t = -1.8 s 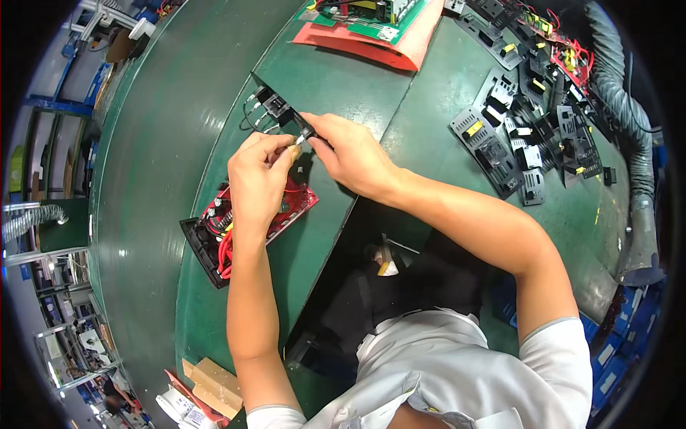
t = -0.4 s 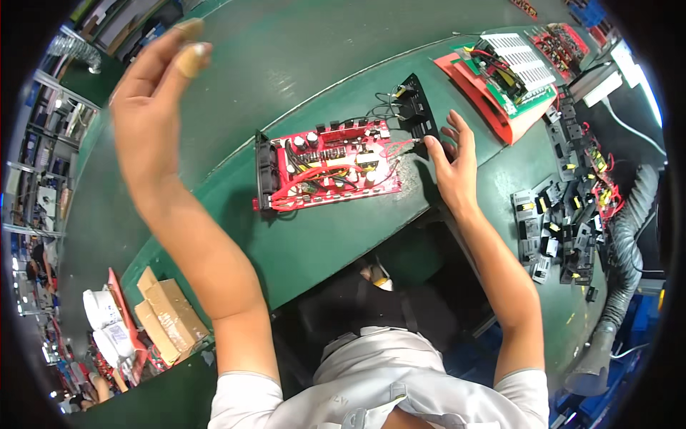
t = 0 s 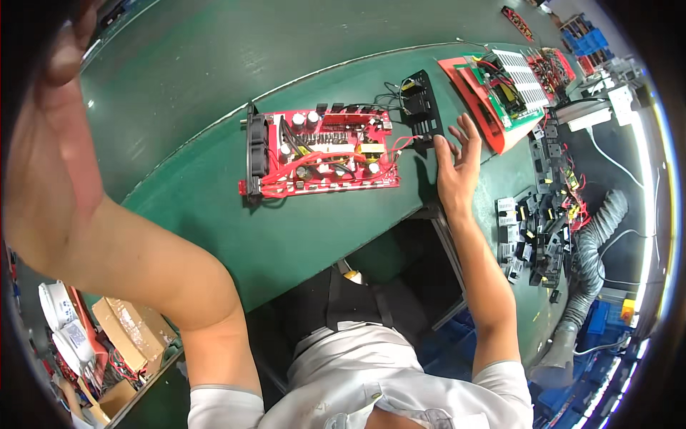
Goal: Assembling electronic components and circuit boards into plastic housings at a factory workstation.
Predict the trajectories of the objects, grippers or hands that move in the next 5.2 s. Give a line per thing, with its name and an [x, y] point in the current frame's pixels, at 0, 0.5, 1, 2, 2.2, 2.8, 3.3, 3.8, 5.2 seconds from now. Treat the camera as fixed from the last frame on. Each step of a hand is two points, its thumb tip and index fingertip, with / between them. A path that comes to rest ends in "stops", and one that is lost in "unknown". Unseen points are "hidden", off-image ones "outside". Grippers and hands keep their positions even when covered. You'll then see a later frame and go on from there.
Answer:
left hand: [127, 32]/[138, 2] [175, 34]/[187, 12] outside [351, 127]/[382, 82] [346, 109]/[352, 101] [347, 92]/[352, 82] [361, 97]/[363, 78] [363, 105]/[353, 101] [367, 114]/[371, 87]
right hand: [436, 138]/[463, 115] [340, 170]/[329, 141] [346, 164]/[347, 155] [382, 102]/[376, 93] [407, 164]/[406, 152] [397, 179]/[396, 174] [397, 139]/[402, 130] [384, 129]/[382, 120] [375, 98]/[367, 100]

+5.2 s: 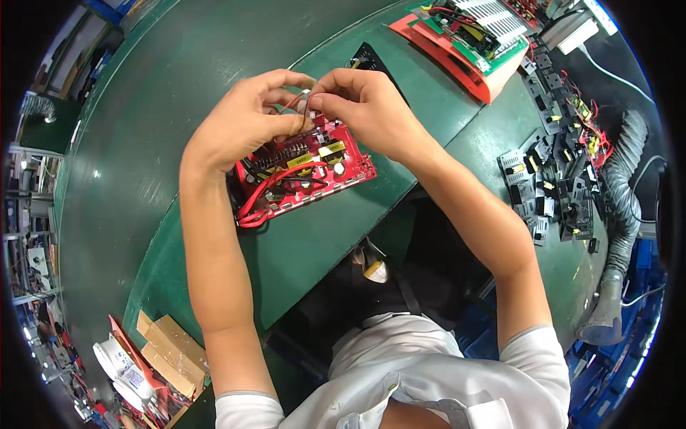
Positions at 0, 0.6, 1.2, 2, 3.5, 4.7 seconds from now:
left hand: [308, 119]/[311, 87] [299, 105]/[289, 65] [313, 147]/[307, 131] [323, 174]/[311, 147] [304, 164]/[297, 136] [306, 163]/[303, 146]
right hand: [312, 99]/[310, 103] [323, 100]/[323, 101] [334, 118]/[329, 111] [339, 136]/[330, 128] [320, 121]/[310, 113] [322, 139]/[320, 141]

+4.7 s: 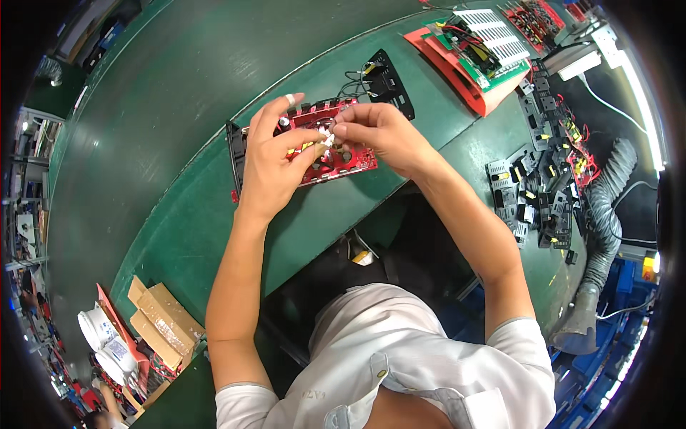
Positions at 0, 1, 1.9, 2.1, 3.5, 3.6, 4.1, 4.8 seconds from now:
red circuit board with fan end plate: [305, 148] [305, 148] [305, 148] [305, 148] [306, 147] [304, 140] [162, 111] [144, 129]
black plastic socket panel: [388, 83] [388, 83] [388, 83] [388, 83] [388, 83] [393, 88] [205, 54] [167, 71]
left hand: [318, 149]/[317, 134] [335, 160]/[319, 138] [336, 161]/[318, 140] [335, 161]/[321, 140] [247, 157]/[233, 114] [239, 142]/[235, 106] [129, 136]/[125, 120] [221, 87]/[221, 74]
right hand: [334, 129]/[332, 131] [355, 129]/[339, 121] [354, 133]/[336, 125] [355, 130]/[335, 124] [432, 112]/[430, 99] [427, 112]/[426, 100] [418, 116]/[418, 103] [463, 169]/[477, 138]

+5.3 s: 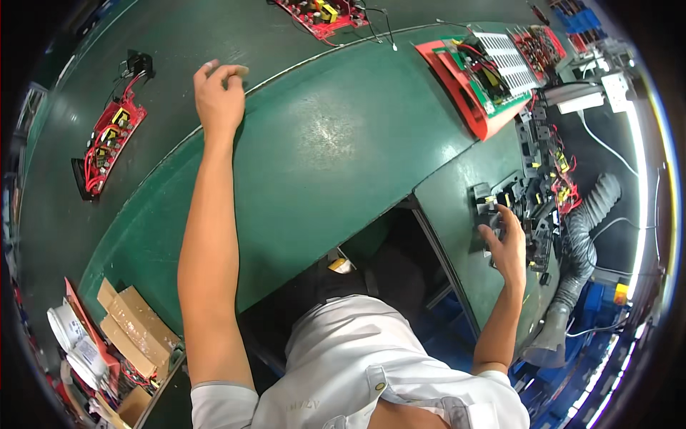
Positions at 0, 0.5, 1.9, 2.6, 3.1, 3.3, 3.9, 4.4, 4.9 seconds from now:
red circuit board with fan end plate: [323, 13] [323, 13] [323, 13] [240, 45] [228, 47] [227, 33] [317, 88] [289, 131] [325, 136]
black plastic socket panel: [486, 210] [480, 197] [428, 113] [410, 106] [413, 98] [413, 98] [449, 96] stops
left hand: [232, 74]/[239, 69] [244, 72]/[251, 64] [378, 101]/[376, 74] [218, 27]/[224, 15] [217, 24]/[215, 20] [215, 2]/outside [258, 65]/[248, 71] [242, 117]/[227, 119] [325, 119]/[326, 90]
right hand: [484, 229]/[499, 205] [481, 210]/[495, 186] [415, 130]/[415, 108] [409, 128]/[419, 93] [412, 123]/[422, 91] [416, 119]/[425, 91] [432, 96]/[435, 88] stops

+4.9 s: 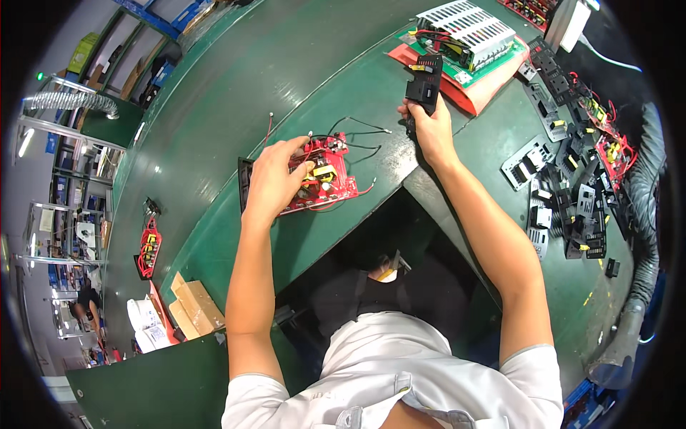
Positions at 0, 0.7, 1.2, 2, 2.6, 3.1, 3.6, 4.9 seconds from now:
black plastic socket panel: [423, 89] [421, 90] [422, 90] [421, 89] [412, 91] [411, 89] [394, 100] [417, 110]
left hand: [307, 163]/[302, 139] [257, 155]/[256, 134] [263, 159]/[268, 147] [327, 149]/[334, 121] [279, 106]/[274, 92] [316, 129]/[329, 129] [346, 137]/[350, 114] [328, 117]/[337, 100]
right hand: [410, 101]/[410, 93] [407, 101]/[408, 94] [408, 102]/[408, 95] [407, 102]/[408, 94] [404, 107]/[406, 95] [403, 115]/[404, 94] [389, 122]/[390, 107] [462, 311]/[457, 314]

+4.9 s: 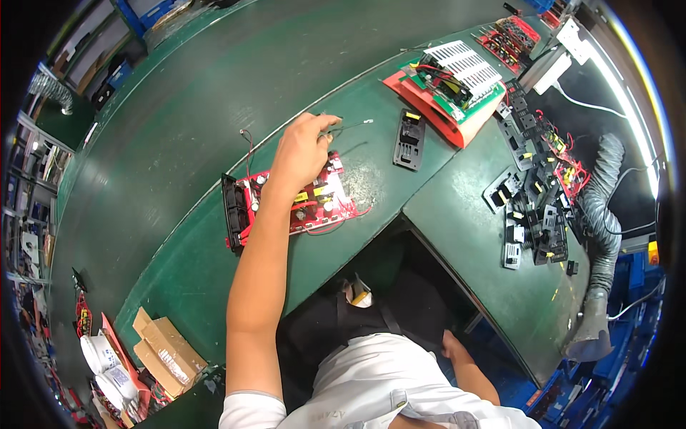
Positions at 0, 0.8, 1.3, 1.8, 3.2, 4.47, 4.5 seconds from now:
black plastic socket panel: [409, 138] [409, 138] [409, 138] [409, 138] [409, 137] [367, 129] [367, 129]
right hand: [430, 325]/[424, 328] [427, 342]/[420, 347] [473, 366]/[466, 370] [445, 368]/[439, 369] [395, 139]/[426, 128] [367, 132]/[356, 117] [368, 131]/[355, 119]

